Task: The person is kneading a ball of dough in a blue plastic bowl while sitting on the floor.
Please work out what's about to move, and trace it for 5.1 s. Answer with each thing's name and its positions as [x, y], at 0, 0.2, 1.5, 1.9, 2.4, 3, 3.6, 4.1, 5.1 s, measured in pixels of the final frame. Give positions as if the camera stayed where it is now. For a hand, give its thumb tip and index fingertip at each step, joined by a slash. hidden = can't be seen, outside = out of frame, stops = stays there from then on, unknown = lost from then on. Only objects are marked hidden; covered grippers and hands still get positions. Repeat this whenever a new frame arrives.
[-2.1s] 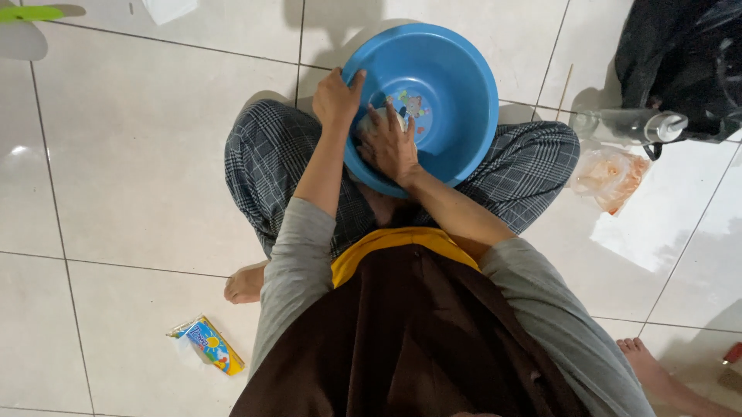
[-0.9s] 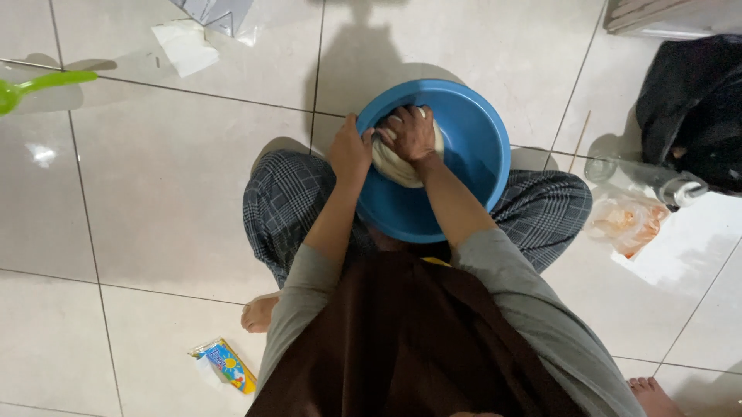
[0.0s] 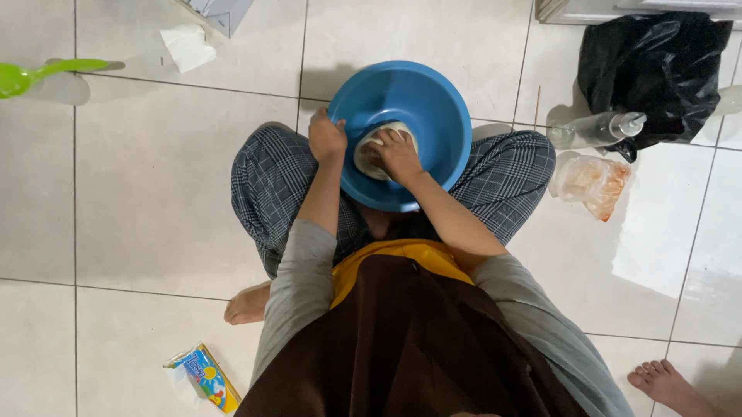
ball of pale dough: [384, 149] [383, 154] [390, 144] [389, 152] [382, 168] [382, 147] [382, 140] [379, 167] [376, 150]
left hand: [342, 120]/[325, 112] [339, 118]/[321, 109] [335, 119]/[317, 110] [333, 120]/[310, 106] [331, 123]/[312, 115] stops
right hand: [371, 159]/[370, 148] [378, 169]/[377, 163] [402, 139]/[402, 138] [388, 115]/[397, 120] [362, 184]/[366, 177] [367, 127]/[373, 122] [362, 113]/[373, 98] [367, 153]/[373, 158] [345, 120]/[364, 126]

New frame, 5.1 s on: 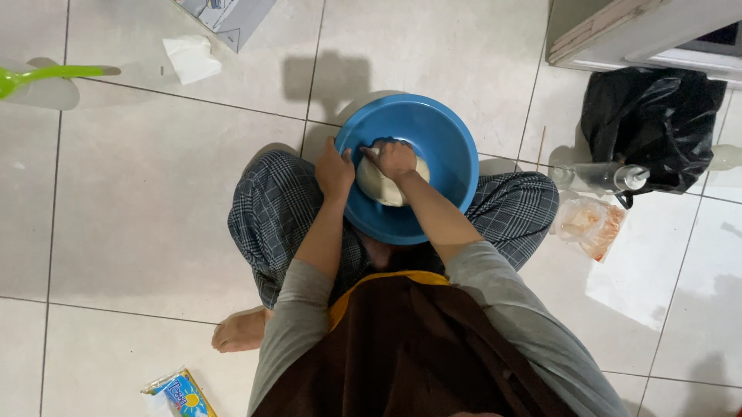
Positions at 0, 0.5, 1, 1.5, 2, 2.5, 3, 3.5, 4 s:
ball of pale dough: [388, 178] [398, 206] [406, 150] [392, 176] [394, 194] [399, 200] [395, 176] stops
left hand: [347, 148]/[330, 139] [345, 147]/[328, 137] [346, 147]/[326, 136] [343, 146]/[328, 135] [343, 148]/[326, 137] [342, 150]/[326, 140] [344, 151]/[326, 141] [339, 152]/[328, 145] [347, 193]/[339, 191]
right hand: [361, 149]/[377, 154] [375, 205]/[388, 202] [382, 170]/[392, 161] [403, 156]/[404, 150] [385, 171]/[390, 172] [384, 209]/[388, 192] [372, 151]/[377, 141] [398, 119]/[396, 119] [405, 120]/[401, 130]

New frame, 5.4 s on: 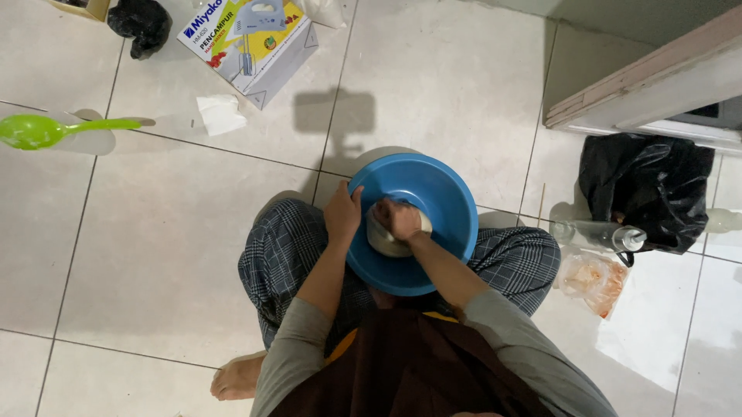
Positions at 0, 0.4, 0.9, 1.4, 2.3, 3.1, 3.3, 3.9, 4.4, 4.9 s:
ball of pale dough: [397, 231] [398, 223] [402, 242] [414, 245] [401, 231] [404, 233] [400, 235] [403, 236] [395, 226] [397, 213]
right hand: [376, 214]/[384, 209] [382, 188]/[390, 180] [389, 227]/[395, 234] [378, 258]/[378, 240] [368, 205]/[374, 203] [411, 207]/[416, 216] [392, 221]/[410, 229] [368, 238]/[375, 228] [373, 206]/[376, 203] [386, 176]/[384, 181]

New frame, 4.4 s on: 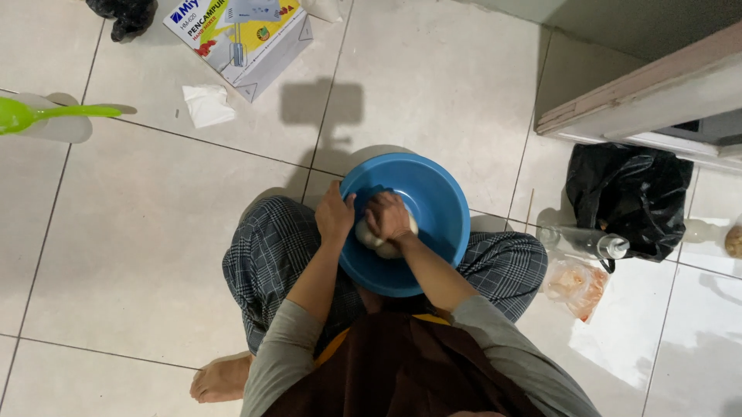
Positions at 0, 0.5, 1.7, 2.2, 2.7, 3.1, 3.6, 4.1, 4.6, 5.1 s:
ball of pale dough: [385, 233] [387, 220] [408, 252] [398, 232] [399, 229] [406, 252] [402, 218] [395, 230] [377, 260] [377, 236]
right hand: [364, 212]/[367, 210] [377, 182]/[375, 187] [401, 277]/[396, 256] [378, 232]/[380, 212] [373, 225]/[377, 205] [396, 255]/[398, 236] [390, 263]/[386, 249] [398, 188]/[405, 206] [354, 250]/[359, 235] [363, 196]/[367, 197]

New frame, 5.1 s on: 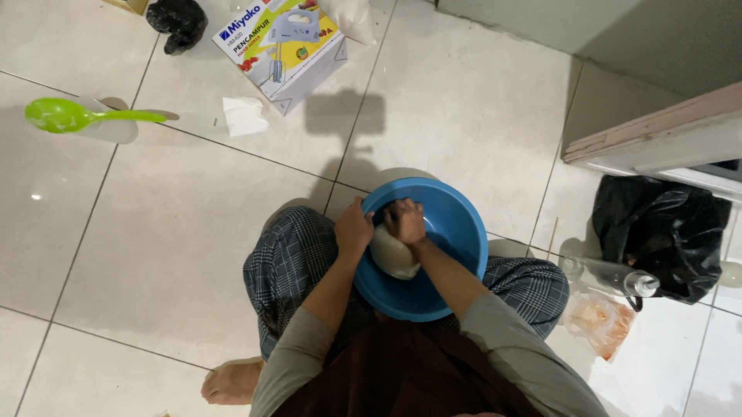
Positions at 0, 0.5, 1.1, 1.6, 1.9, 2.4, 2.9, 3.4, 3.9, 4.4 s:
ball of pale dough: [395, 251] [396, 264] [427, 256] [410, 262] [414, 248] [416, 241] [413, 265] [417, 268] [414, 245] [411, 254]
right hand: [384, 212]/[388, 212] [380, 249]/[382, 236] [420, 257]/[439, 237] [401, 238]/[404, 225] [382, 224]/[393, 222] [390, 206]/[397, 211] [414, 279]/[412, 246] [421, 277]/[429, 252] [404, 280]/[415, 272] [390, 244]/[394, 235]

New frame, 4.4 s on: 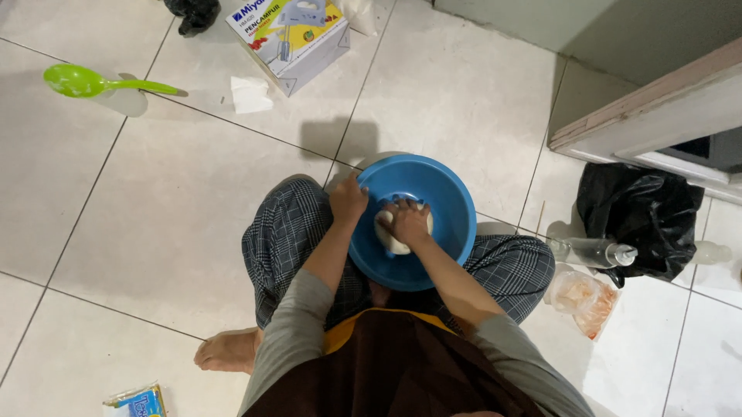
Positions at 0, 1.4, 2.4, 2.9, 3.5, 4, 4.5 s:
left hand: [366, 189]/[355, 178] [369, 179]/[361, 162] [364, 182]/[353, 163] stops
right hand: [380, 218]/[384, 210] [369, 200]/[375, 194] [418, 199]/[418, 214] [411, 200]/[414, 209] [376, 202]/[384, 191] [384, 206]/[386, 206] [387, 189]/[391, 190]

